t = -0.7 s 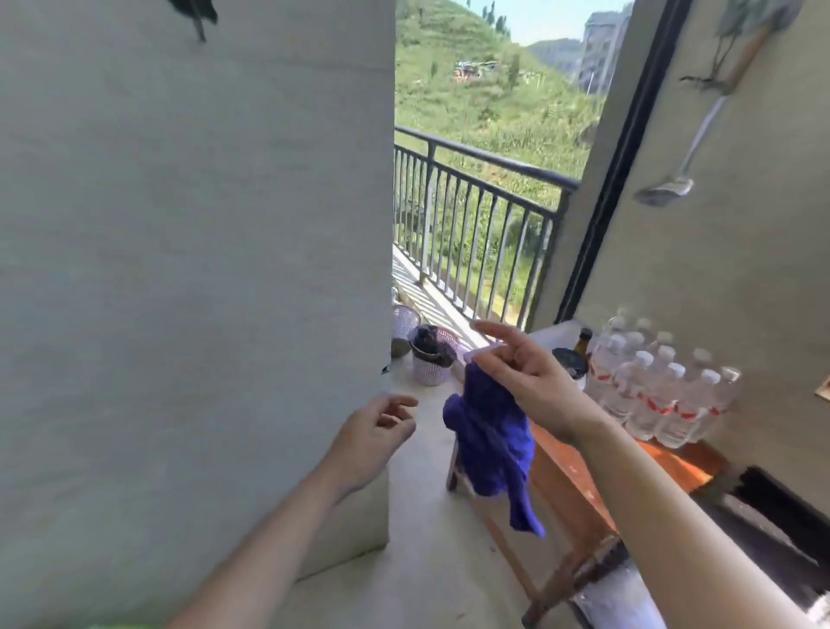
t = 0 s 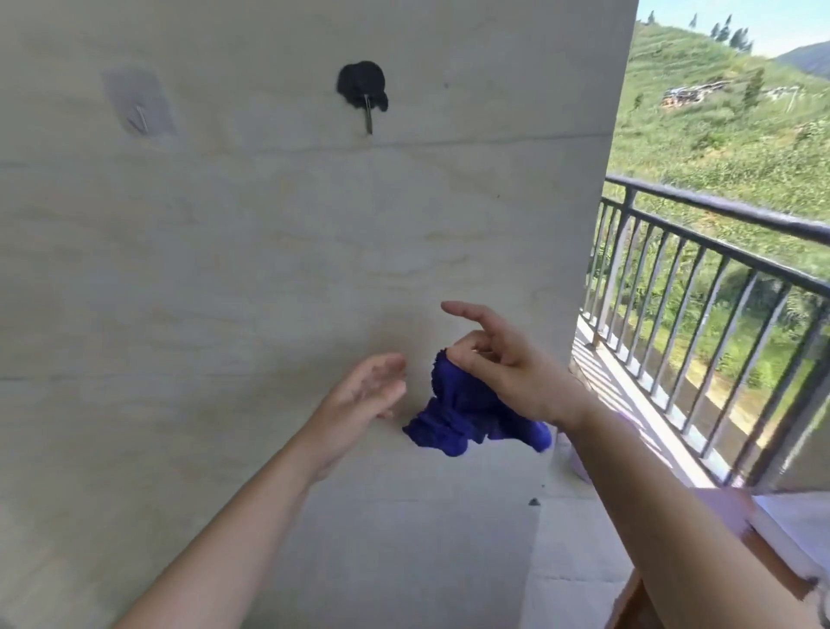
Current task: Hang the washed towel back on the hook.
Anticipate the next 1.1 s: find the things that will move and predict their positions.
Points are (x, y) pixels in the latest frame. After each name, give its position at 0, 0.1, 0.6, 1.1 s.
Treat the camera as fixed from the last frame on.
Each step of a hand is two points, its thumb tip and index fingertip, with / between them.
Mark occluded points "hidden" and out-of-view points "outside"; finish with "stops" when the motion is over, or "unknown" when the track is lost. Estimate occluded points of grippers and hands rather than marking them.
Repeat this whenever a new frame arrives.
blue towel: (469, 409) (448, 389) (381, 332) (372, 256)
left hand: (404, 382)/(408, 361) (399, 371)/(399, 336) (354, 306)/(351, 320) (329, 186)/(323, 182)
right hand: (456, 350)/(447, 307) (438, 332)/(430, 288) (382, 272)/(379, 220) (390, 179)/(384, 161)

